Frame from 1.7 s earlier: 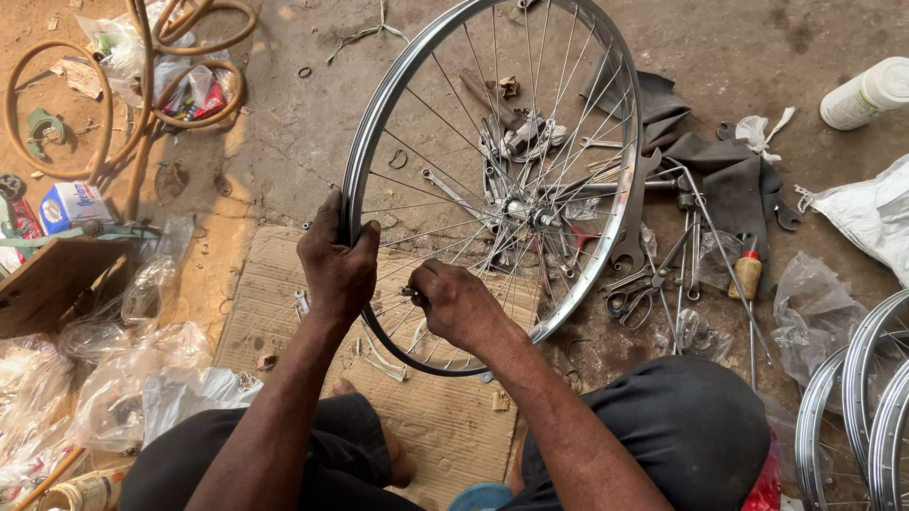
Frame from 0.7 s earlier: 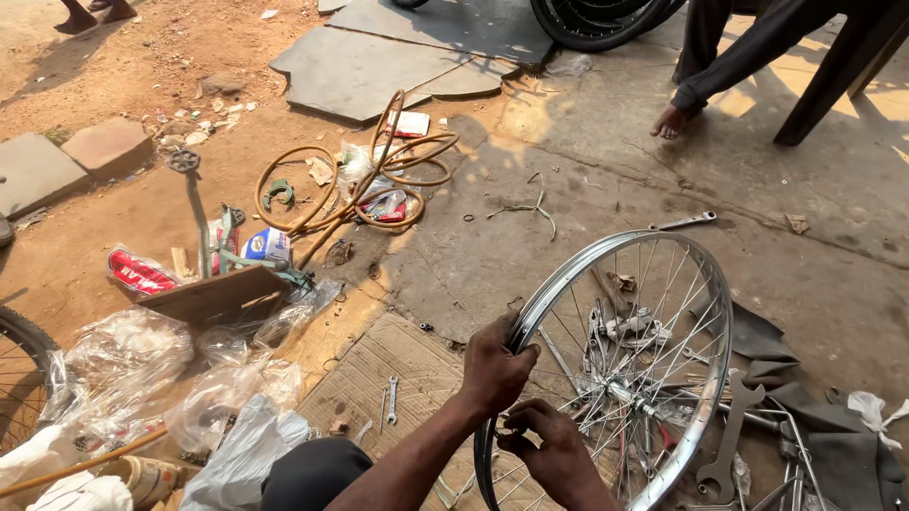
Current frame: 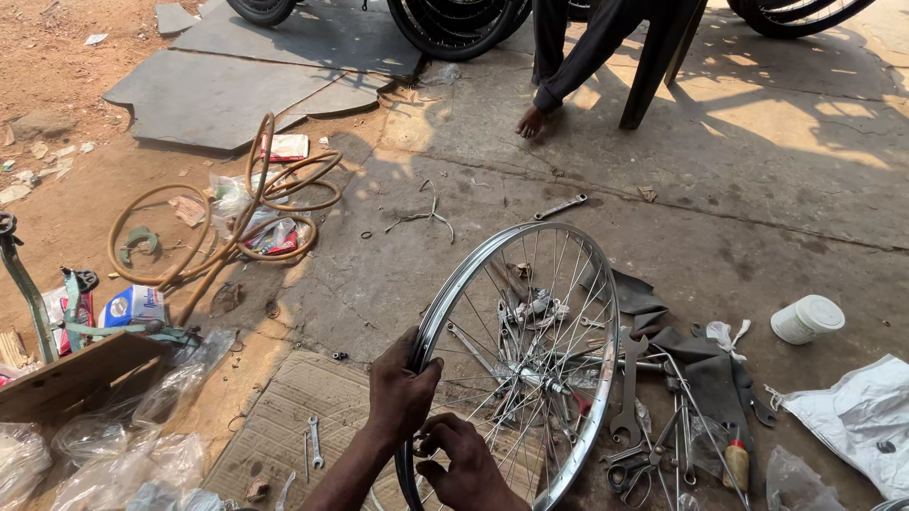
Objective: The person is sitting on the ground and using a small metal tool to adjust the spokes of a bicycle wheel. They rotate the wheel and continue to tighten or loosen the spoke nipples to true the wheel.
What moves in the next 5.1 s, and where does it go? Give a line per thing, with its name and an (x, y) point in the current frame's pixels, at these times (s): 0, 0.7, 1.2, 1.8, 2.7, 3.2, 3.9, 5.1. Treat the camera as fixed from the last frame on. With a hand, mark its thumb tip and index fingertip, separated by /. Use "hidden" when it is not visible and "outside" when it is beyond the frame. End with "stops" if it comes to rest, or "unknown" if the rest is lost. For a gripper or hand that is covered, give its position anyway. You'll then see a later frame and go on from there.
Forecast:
silver spoked bicycle wheel: (520, 372) (514, 390) (522, 394) (546, 366) (535, 366) (536, 370) (540, 377) (528, 373)
small round metal spoke wrench: (422, 444) (402, 442) (394, 454) (398, 448) (404, 437) (401, 438) (393, 441) (414, 437)
left hand: (438, 359)/(424, 329) (425, 346)/(411, 317) (420, 358)/(412, 330) (438, 360)/(433, 327) (415, 356)/(410, 330) (406, 359)/(405, 335) (411, 357)/(409, 336) (415, 358)/(411, 337)
right hand: (417, 464)/(421, 440) (398, 443)/(392, 431) (397, 449)/(396, 434) (415, 451)/(405, 449) (402, 456)/(405, 420) (395, 456)/(402, 421) (408, 441)/(401, 430) (402, 449)/(418, 434)

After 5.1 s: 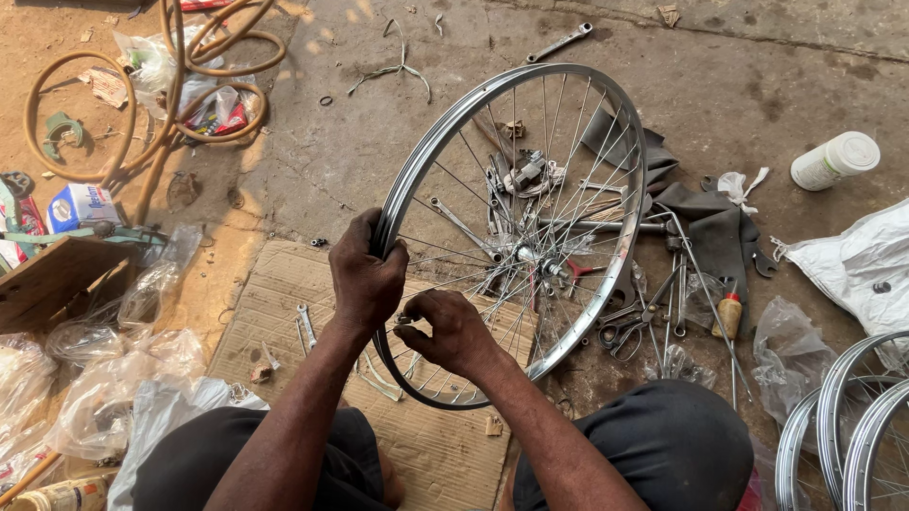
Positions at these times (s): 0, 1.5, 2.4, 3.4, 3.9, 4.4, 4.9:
silver spoked bicycle wheel: (518, 248) (527, 254) (534, 258) (539, 261) (536, 264) (528, 263) (523, 258)
small round metal spoke wrench: (405, 319) (407, 302) (417, 305) (427, 315) (423, 311) (465, 278) (532, 225)
left hand: (394, 243)/(387, 220) (415, 235)/(406, 221) (429, 242)/(412, 221) (442, 246)/(428, 224) (438, 248)/(423, 224) stops
right hand: (394, 332)/(408, 316) (411, 317)/(412, 301) (414, 315)/(426, 292) (413, 309)/(421, 297) (414, 312)/(424, 307) (461, 296)/(466, 291) (532, 228)/(531, 230)

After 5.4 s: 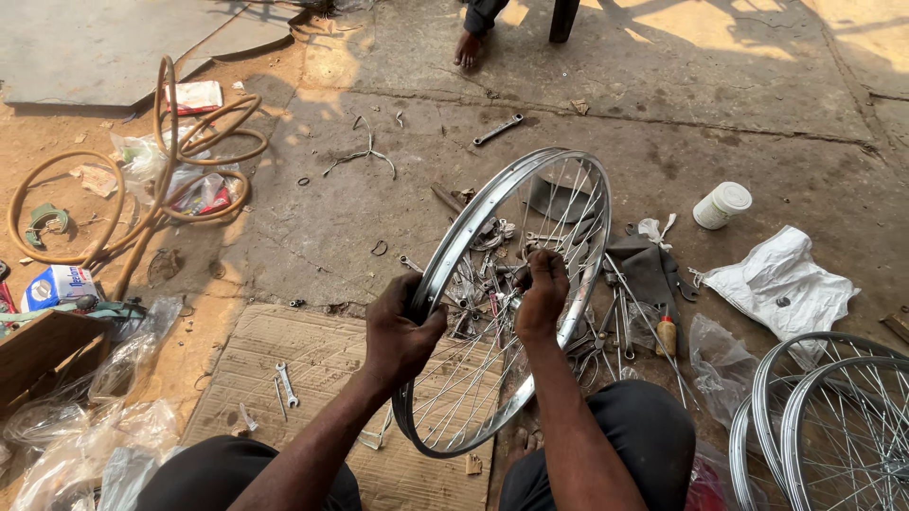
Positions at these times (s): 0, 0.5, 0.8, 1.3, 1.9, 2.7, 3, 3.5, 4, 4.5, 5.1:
silver spoked bicycle wheel: (503, 301) (533, 282) (529, 280) (542, 288) (528, 278) (594, 195) (723, 317) (656, 339) (658, 351) (654, 350) (616, 339)
small round metal spoke wrench: (531, 254) hidden hidden hidden (557, 271) (552, 153) (615, 220) (575, 290) (518, 363) (487, 387) (450, 409)
left hand: (440, 304)/(430, 285) (449, 301)/(449, 284) (458, 308)/(453, 292) (501, 325)/(489, 292) (484, 312)/(475, 271) (430, 268)/(412, 230) (482, 284)/(483, 259) (490, 299)/(489, 283) (493, 274)/(499, 289) (493, 296)/(490, 290) (450, 310)/(443, 297)
right hand: (543, 247)/(532, 251) (589, 251)/(579, 252) (573, 250)/(567, 253) (585, 261)/(583, 257) (556, 275)/(554, 270) (545, 157)/(555, 164) (602, 219)/(621, 226) (568, 301)/(574, 296) (515, 385)/(517, 364) (489, 396)/(484, 381) (472, 399)/(463, 397)

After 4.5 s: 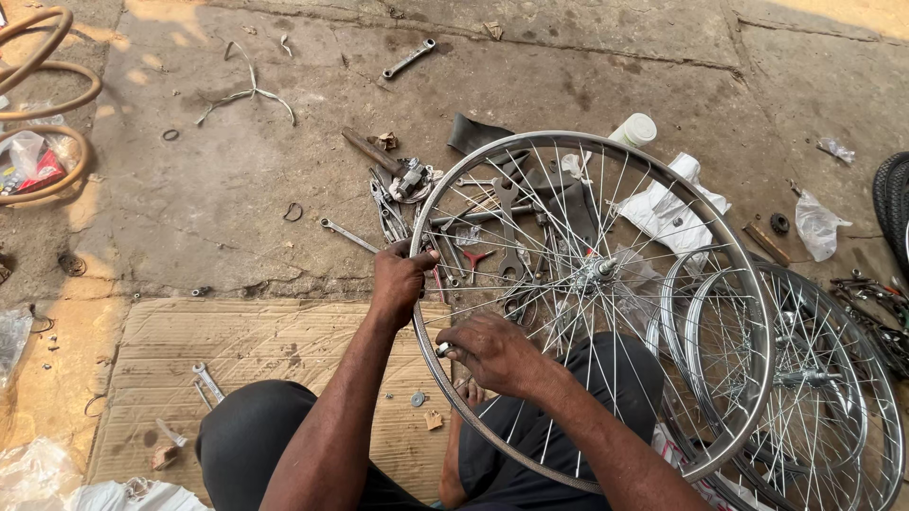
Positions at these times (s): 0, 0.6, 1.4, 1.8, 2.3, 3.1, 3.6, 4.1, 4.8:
silver spoked bicycle wheel: (594, 287) (560, 282) (567, 276) (566, 275) (571, 277) (562, 286) (566, 281) stops
small round metal spoke wrench: (446, 349) (410, 377) (424, 377) (422, 373) (435, 328) (418, 387) stops
left hand: (437, 254)/(430, 247) (393, 277)/(381, 261) (395, 271)/(382, 247) (393, 271)/(383, 247) (401, 272)/(386, 240) (392, 262)/(381, 253) (388, 259)/(376, 239) stops
right hand: (449, 357)/(441, 343) (431, 363)/(421, 362) (443, 390)/(422, 363) (435, 382)/(412, 358) (444, 340)/(441, 328) (435, 383)/(424, 369) (424, 408)/(415, 392) (419, 406)/(404, 374) (415, 378)/(409, 361)

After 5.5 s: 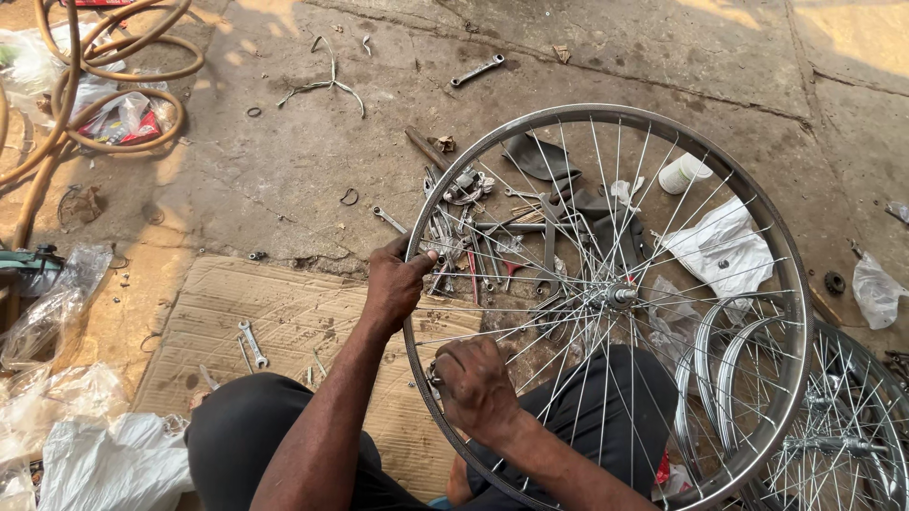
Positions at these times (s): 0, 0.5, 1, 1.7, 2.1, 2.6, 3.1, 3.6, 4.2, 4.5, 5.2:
silver spoked bicycle wheel: (608, 301) (603, 302) (595, 302) (574, 297) (575, 301) (599, 304) (602, 303) (606, 302) (606, 304) (594, 314) (610, 311)
small round metal spoke wrench: (435, 375) (430, 373) (430, 375) (411, 368) (416, 374) (435, 375) (435, 375) (445, 363) (431, 344) (439, 380) (446, 382)
left hand: (434, 255)/(425, 237) (432, 252)/(423, 234) (427, 255)/(418, 238) (410, 253)/(405, 241) (414, 256)/(408, 244) (429, 256)/(420, 235) (433, 252)/(423, 230) (436, 252)/(426, 230) (436, 253)/(427, 233) (435, 247)/(432, 253) (437, 250)/(434, 234)
right hand: (442, 375)/(439, 369) (455, 371)/(446, 361) (432, 389)/(440, 383) (412, 380)/(417, 364) (426, 391)/(420, 361) (440, 393)/(435, 382) (450, 367)/(442, 369) (443, 383)/(447, 367) (428, 360)/(424, 345) (443, 394)/(436, 386) (445, 397)/(441, 362)

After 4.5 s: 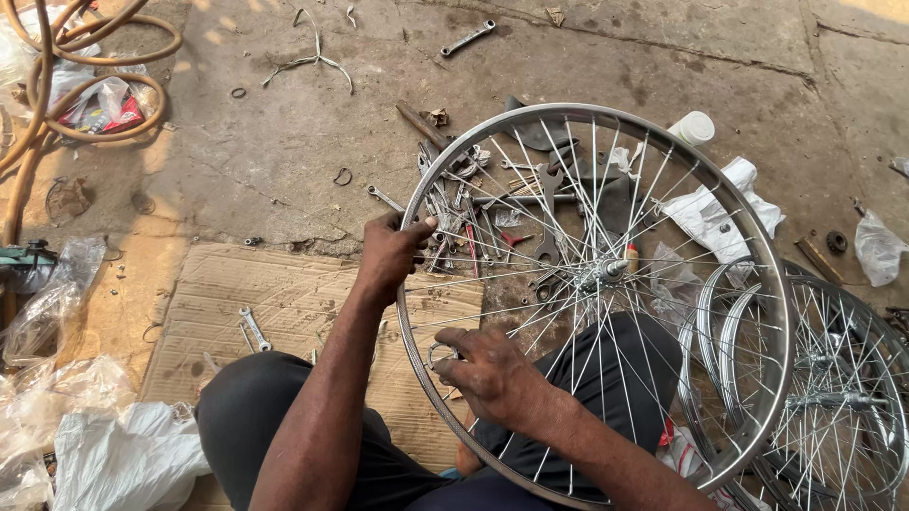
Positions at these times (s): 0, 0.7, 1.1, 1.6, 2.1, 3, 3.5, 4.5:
silver spoked bicycle wheel: (596, 284) (613, 280) (612, 279) (611, 279) (613, 278) (610, 280) (608, 278) (628, 266)
small round metal spoke wrench: (443, 356) (450, 359) (448, 361) (446, 357) (466, 323) (436, 333) (441, 329) (459, 316)
left hand: (433, 223)/(430, 230) (436, 227)/(431, 211) (435, 226)/(430, 212) (436, 225)/(431, 213) (439, 230)/(434, 215) (431, 239)/(430, 220) (433, 236)/(430, 218) (448, 230)/(445, 207)
right hand: (448, 370)/(441, 363) (450, 373)/(444, 338) (449, 379)/(453, 371) (457, 361)/(445, 330) (464, 328)/(466, 320) (442, 354)/(440, 334) (443, 353)/(442, 327) (465, 328)/(463, 307)

